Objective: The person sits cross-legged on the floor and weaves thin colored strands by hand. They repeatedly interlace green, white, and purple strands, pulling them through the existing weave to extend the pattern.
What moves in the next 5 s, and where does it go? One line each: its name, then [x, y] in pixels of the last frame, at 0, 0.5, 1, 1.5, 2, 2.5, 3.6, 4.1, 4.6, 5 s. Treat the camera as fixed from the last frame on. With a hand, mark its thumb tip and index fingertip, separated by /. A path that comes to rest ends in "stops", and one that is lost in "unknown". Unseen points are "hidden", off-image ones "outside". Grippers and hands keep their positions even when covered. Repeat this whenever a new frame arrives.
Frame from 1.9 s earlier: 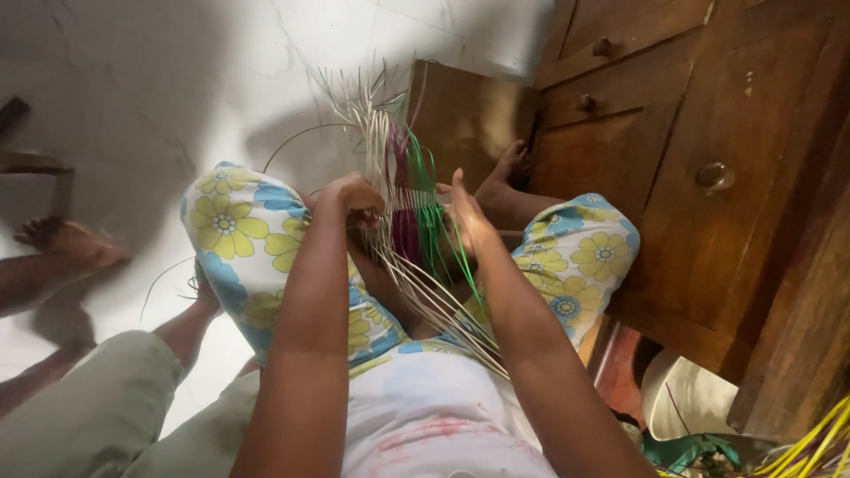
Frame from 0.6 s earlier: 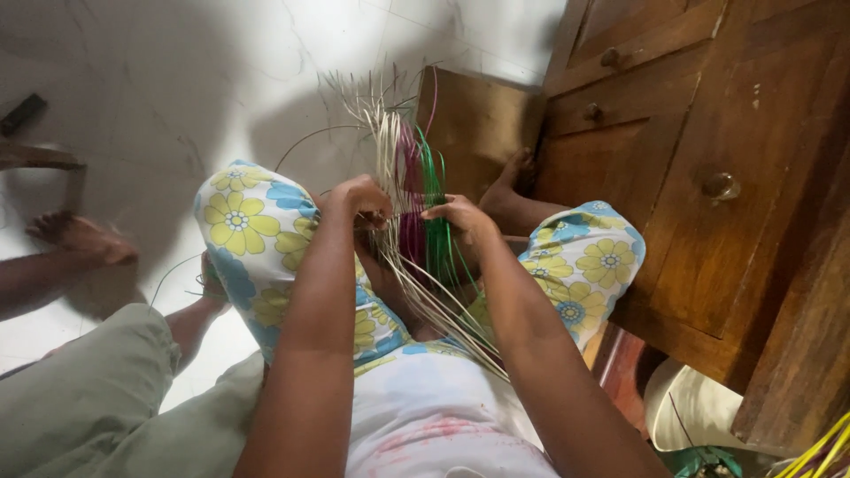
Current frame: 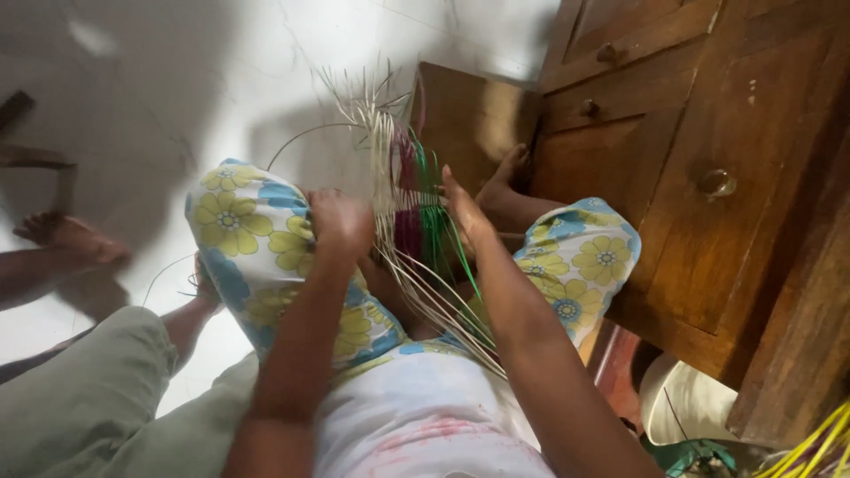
woven bundle of white, purple and green strands: [409, 207] [409, 208] [406, 210] [405, 209] [401, 208] [395, 211] [392, 213] [392, 213] [409, 212] [409, 212]
left hand: [368, 227]/[358, 224] [415, 274]/[409, 258] [415, 262]/[413, 250] [383, 253]/[391, 237] [431, 274]/[420, 284] [389, 202]/[377, 197] [379, 197]/[371, 203] [380, 202]/[374, 204] [405, 211]/[384, 202] [393, 164]/[387, 160]
right hand: [444, 160]/[439, 179] [459, 157]/[437, 186] [458, 155]/[436, 183] [463, 159]/[424, 186] [412, 183]/[418, 171] [400, 213]/[388, 180] [387, 210]/[398, 187] [381, 210]/[399, 193] [412, 150]/[423, 133] [451, 201]/[453, 185]

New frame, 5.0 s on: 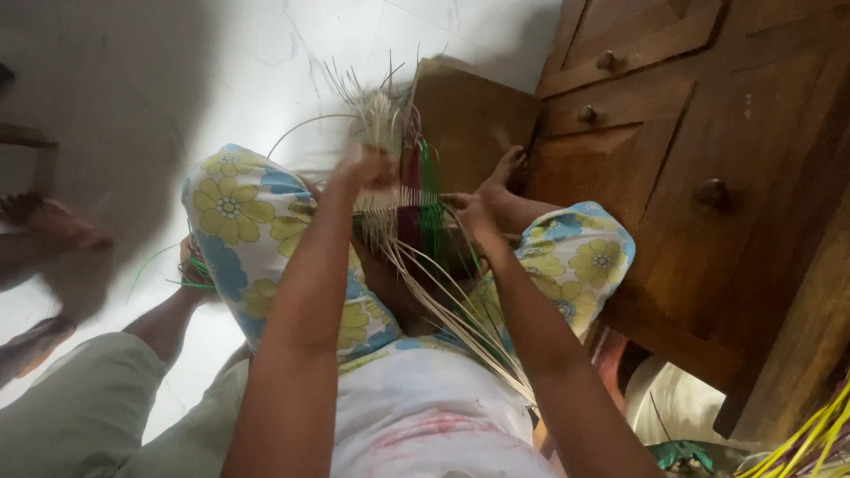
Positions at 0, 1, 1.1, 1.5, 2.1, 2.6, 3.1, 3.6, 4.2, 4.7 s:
woven bundle of white, purple and green strands: [405, 206] [394, 199] [392, 200] [390, 199] [391, 204] [420, 215] [394, 200] [394, 200] [393, 199] [382, 193]
left hand: [393, 157]/[386, 153] [428, 219]/[430, 211] [435, 227]/[440, 207] [438, 210]/[434, 205] [445, 179]/[444, 175] [512, 82]/[500, 54] [432, 199]/[437, 210] [440, 197]/[434, 206] [436, 199]/[432, 210] [576, 69]/[593, 72]
right hand: [448, 197]/[450, 181] [442, 211]/[442, 199] [444, 207]/[445, 199] [449, 208]/[444, 197] [455, 188]/[453, 184] [444, 192]/[448, 200] [440, 196]/[444, 194] [440, 189]/[437, 187] [437, 208]/[436, 198] [448, 202]/[456, 209]

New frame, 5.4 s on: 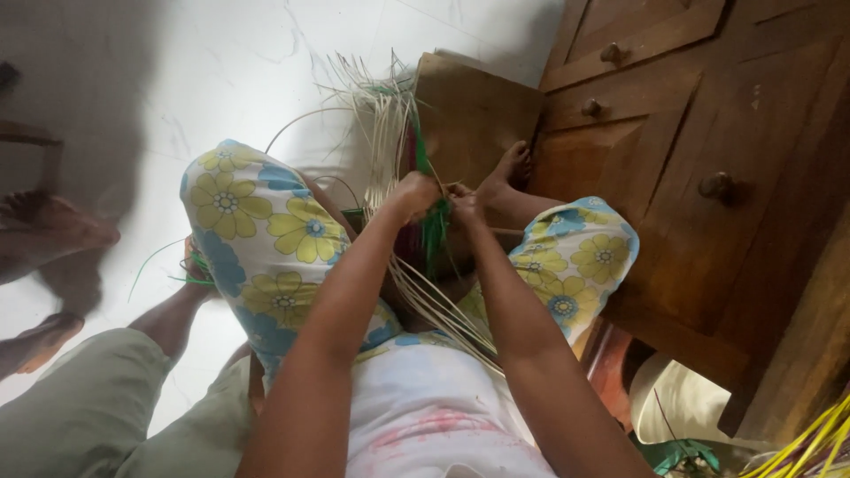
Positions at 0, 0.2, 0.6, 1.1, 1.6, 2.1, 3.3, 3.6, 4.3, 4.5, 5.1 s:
single long green strand: hidden hidden hidden [280, 135] hidden hidden [353, 172] [367, 180] [396, 199] [394, 198] [385, 181]
left hand: [440, 180]/[436, 196] [459, 177]/[444, 194] [560, 95]/[568, 100] [434, 191]/[438, 191] [514, 178]/[506, 184] [452, 188]/[446, 202] [154, 105]/[120, 91] [374, 173]/[378, 165] [364, 193]/[357, 189] [359, 175]/[348, 180] [353, 172]/[352, 177]
right hand: [444, 185]/[442, 183] [445, 185]/[447, 187] [444, 191]/[449, 194] [443, 187]/[445, 178] [473, 185]/[473, 188] [446, 189]/[444, 185] [436, 185]/[436, 186] [433, 188]/[438, 189] [435, 198]/[430, 186] stops

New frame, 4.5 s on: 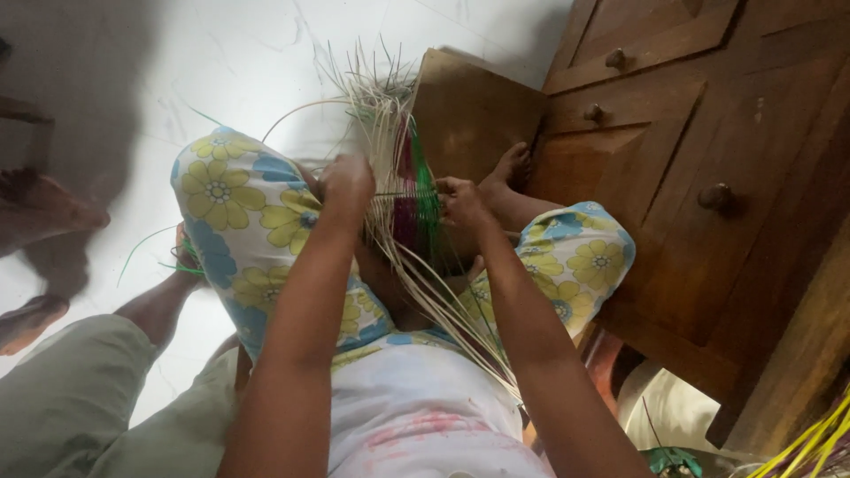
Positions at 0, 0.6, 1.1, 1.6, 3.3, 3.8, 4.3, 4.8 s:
single long green strand: [398, 195] [390, 178] [385, 185] [346, 173] [392, 204] [395, 204] [394, 207] [383, 206]
left hand: [364, 171]/[353, 175] [358, 167]/[357, 172] [334, 177]/[344, 174] [214, 131]/[212, 132] [357, 155]/[353, 163] [379, 203]/[366, 195] [366, 166]/[354, 156] [382, 180]/[360, 167]
right hand: [439, 197]/[431, 184] [440, 197]/[435, 188] [439, 195]/[437, 188] [443, 192]/[437, 189] [452, 197]/[453, 185] [455, 190]/[453, 178] [448, 181]/[446, 170] [407, 178]/[406, 169]

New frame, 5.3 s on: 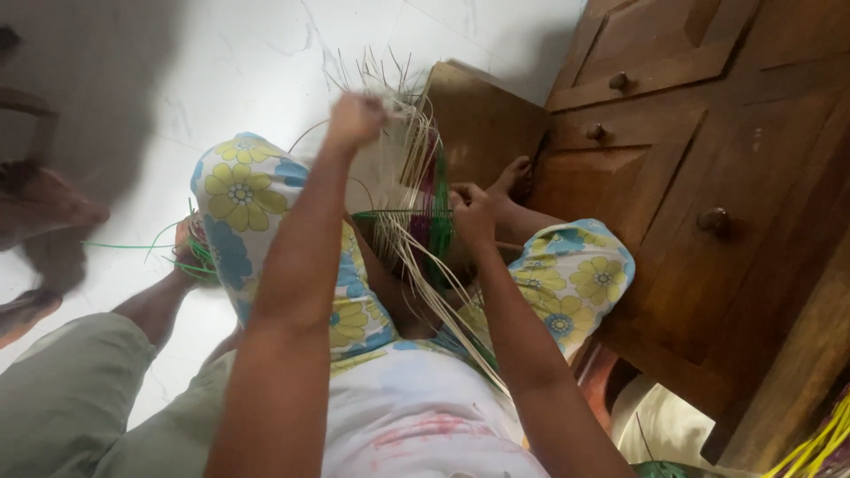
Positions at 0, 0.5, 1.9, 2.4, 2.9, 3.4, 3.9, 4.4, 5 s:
left hand: [390, 117]/[392, 118] [410, 198]/[408, 199] [384, 213]/[371, 203] [375, 149]/[373, 160] [377, 162]/[374, 167] [405, 120]/[409, 130] [381, 205]/[376, 195] [378, 209]/[377, 206] [382, 204]/[380, 196]
right hand: [452, 190]/[450, 185] [452, 211]/[453, 207] [455, 213]/[456, 211] [440, 179]/[443, 175] [407, 184]/[406, 178] [382, 194]/[384, 197] [388, 198]/[385, 190] [394, 216]/[398, 219] [399, 229]/[403, 233]

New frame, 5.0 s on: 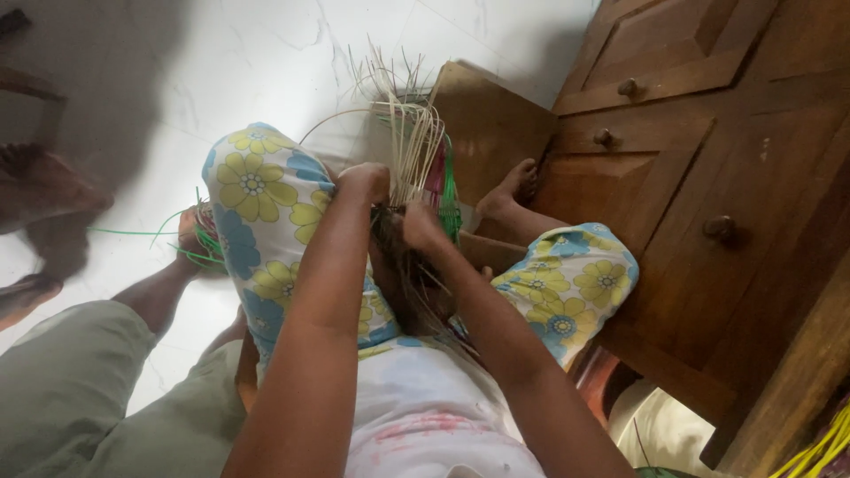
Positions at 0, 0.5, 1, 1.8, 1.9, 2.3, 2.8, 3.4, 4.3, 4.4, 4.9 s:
right hand: [401, 227]/[405, 231] [396, 224]/[402, 231] [396, 199]/[398, 205] [389, 187]/[391, 186] [392, 182]/[395, 183] [397, 205]/[412, 207] [401, 198]/[402, 204] [393, 175]/[398, 184] [409, 150]/[418, 166] [407, 159]/[414, 164] [400, 193]/[405, 201]

